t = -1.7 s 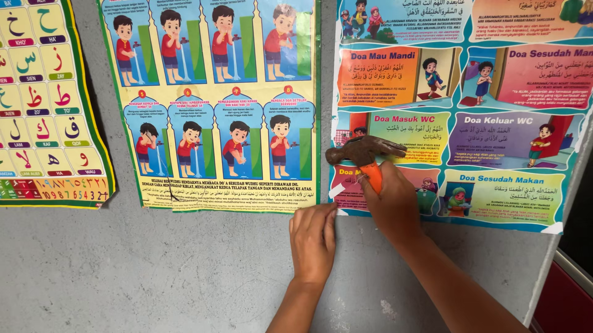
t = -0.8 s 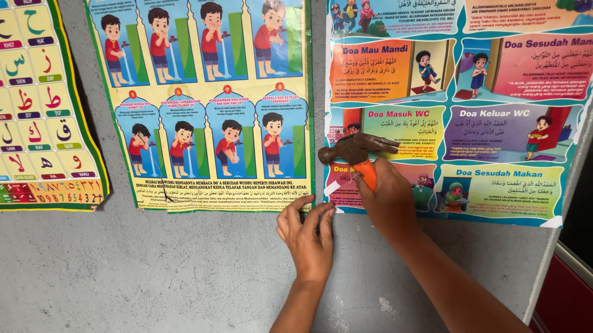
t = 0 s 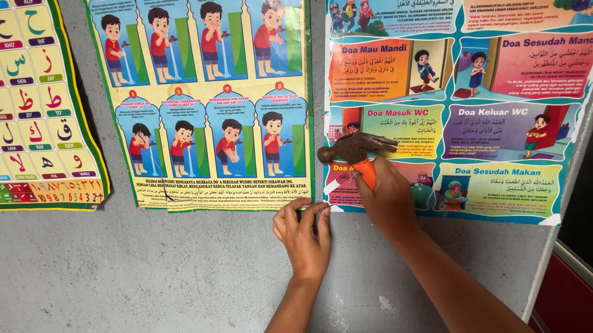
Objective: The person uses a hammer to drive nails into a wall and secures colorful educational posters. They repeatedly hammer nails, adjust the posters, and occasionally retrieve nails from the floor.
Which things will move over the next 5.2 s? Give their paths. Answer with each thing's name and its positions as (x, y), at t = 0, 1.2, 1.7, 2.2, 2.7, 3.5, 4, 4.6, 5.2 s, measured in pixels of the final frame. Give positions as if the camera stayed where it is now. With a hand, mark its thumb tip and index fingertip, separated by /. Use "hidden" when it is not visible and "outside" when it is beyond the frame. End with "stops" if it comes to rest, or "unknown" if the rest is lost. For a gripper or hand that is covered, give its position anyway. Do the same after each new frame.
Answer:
claw hammer with orange and black handle: (363, 166) (372, 214) (372, 217) (371, 217) (376, 222) (378, 213) (403, 213) (450, 199) (499, 195)
small metal nail: (329, 206) (336, 208) (338, 207) (337, 205) (334, 207) (335, 205) (343, 213) hidden hidden
left hand: (329, 211)/(325, 208) (334, 211)/(332, 208) (338, 209)/(336, 206) (335, 206)/(333, 203) (332, 208)/(331, 204) (334, 210)/(333, 205) (343, 215)/(334, 196) (391, 207)/(396, 179) (425, 206)/(430, 183)
right hand: (356, 174)/(372, 174) (363, 221)/(377, 215) (363, 222)/(381, 214) (363, 220)/(370, 210) (368, 225)/(371, 215) (370, 221)/(383, 214) (394, 218)/(407, 218) (439, 203)/(451, 210) (486, 200)/(504, 207)

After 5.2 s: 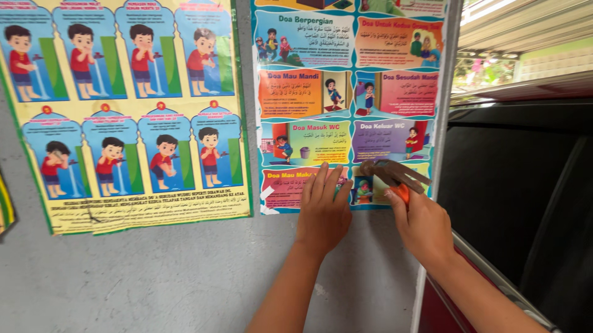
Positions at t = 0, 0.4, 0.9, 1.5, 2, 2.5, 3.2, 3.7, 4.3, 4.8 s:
claw hammer with orange and black handle: (398, 190) (403, 189) (396, 196) (393, 231) (409, 242) (492, 322) outside hidden hidden hidden
left hand: (345, 203)/(348, 183) (347, 203)/(349, 187) (335, 221)/(338, 204) (321, 255)/(325, 232) (333, 258)/(340, 234) (373, 318)/(377, 290) outside outside unknown
right hand: (389, 194)/(402, 199) (393, 194)/(406, 190) (384, 204)/(403, 204) (377, 239)/(403, 237) (390, 248)/(418, 248) outside outside unknown

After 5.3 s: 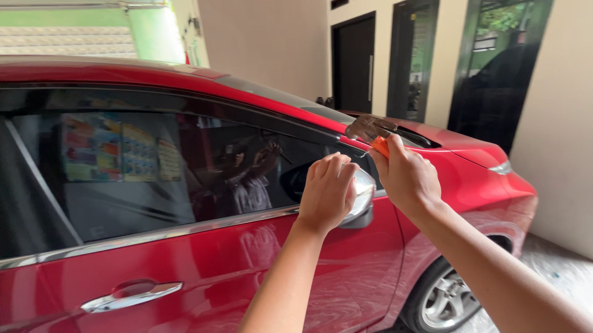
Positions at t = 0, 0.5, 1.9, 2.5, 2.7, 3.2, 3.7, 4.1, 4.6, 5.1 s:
claw hammer with orange and black handle: (380, 144) (447, 161) outside outside outside outside (556, 228) (517, 210) (498, 191) (493, 199)
left hand: (352, 178)/(355, 167) (417, 195)/(419, 184) (578, 300)/(572, 291) (582, 300)/(578, 292) (587, 294)/(583, 287) (575, 276)/(568, 273) (522, 252)/(516, 252) (491, 236)/(485, 235) (475, 224)/(466, 218) (493, 239)/(479, 234)
right hand: (371, 151)/(387, 148) (437, 167)/(457, 167) outside outside outside outside (554, 234)/(568, 232) (515, 215)/(527, 212) (498, 198)/(505, 194) (497, 206)/(498, 200)

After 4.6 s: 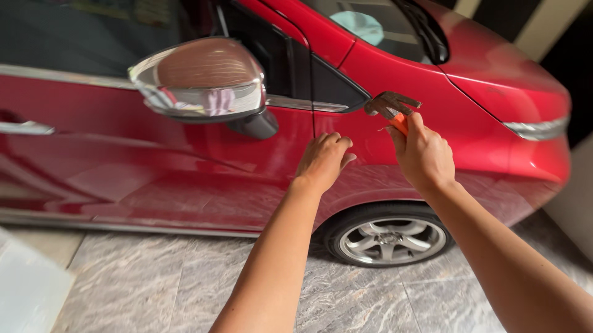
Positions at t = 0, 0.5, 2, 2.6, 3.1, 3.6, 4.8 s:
claw hammer with orange and black handle: (399, 120) (380, 128) (219, 220) (195, 224) (192, 207) (202, 230) (225, 313)
left hand: (352, 154)/(348, 144) (346, 176)/(334, 166) (204, 264)/(188, 254) (175, 275)/(162, 269) (181, 262)/(174, 264) (195, 291)/(189, 291) outside
right hand: (389, 129)/(409, 128) (374, 138)/(390, 133) (230, 234)/(237, 215) (205, 238)/(213, 219) (203, 221)/(208, 203) (216, 240)/(211, 225) (230, 322)/(238, 317)

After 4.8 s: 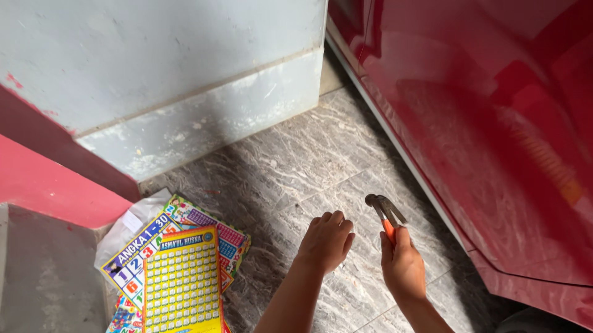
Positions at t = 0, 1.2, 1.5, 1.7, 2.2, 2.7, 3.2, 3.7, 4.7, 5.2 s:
claw hammer with orange and black handle: (387, 225) (360, 259) (362, 259) (364, 255) (368, 249) (367, 250) (364, 251) (363, 254) (362, 251) (362, 249)
left hand: (351, 235)/(346, 234) (344, 260)/(343, 257) (344, 263)/(342, 261) (343, 261)/(341, 258) (337, 260)/(339, 254) (330, 266)/(337, 257) (329, 266)/(333, 256) (330, 265)/(333, 258) (333, 264)/(337, 257) (335, 256)/(337, 245)
right hand: (383, 235)/(392, 241) (358, 264)/(362, 263) (360, 264)/(365, 263) (361, 260)/(366, 260) (367, 258)/(373, 253) (368, 261)/(374, 252) (365, 265)/(370, 252) (366, 265)/(369, 254) (364, 261)/(366, 253) (366, 257)/(365, 247)

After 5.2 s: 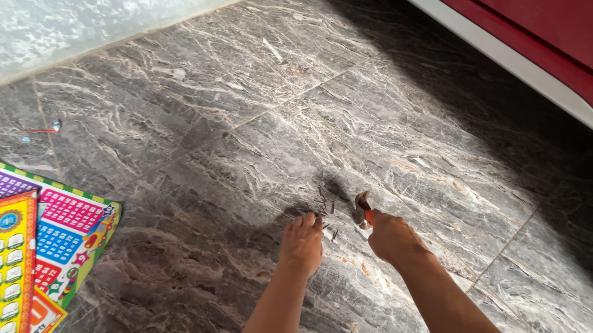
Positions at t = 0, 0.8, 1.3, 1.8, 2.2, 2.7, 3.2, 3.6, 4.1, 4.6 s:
claw hammer with orange and black handle: (369, 216) (349, 213) (352, 210) (349, 213) (348, 211) (356, 217) (369, 203) (365, 176) (361, 98) outside
small metal nail: hidden hidden hidden hidden hidden hidden (328, 204) (316, 180) (285, 99) outside
left hand: (316, 242)/(316, 220) (317, 224)/(318, 222) (313, 231)/(316, 225) (311, 213)/(314, 198) (311, 216)/(312, 210) (317, 218)/(316, 217) (320, 211)/(326, 201) (312, 186)/(316, 170) (276, 101)/(287, 86) outside
right hand: (382, 229)/(376, 211) (371, 231)/(358, 214) (375, 228)/(359, 207) (370, 230)/(353, 210) (369, 227)/(356, 215) (373, 237)/(365, 212) (375, 218)/(376, 195) (365, 194)/(371, 174) (358, 118)/(370, 115) outside/(392, 9)

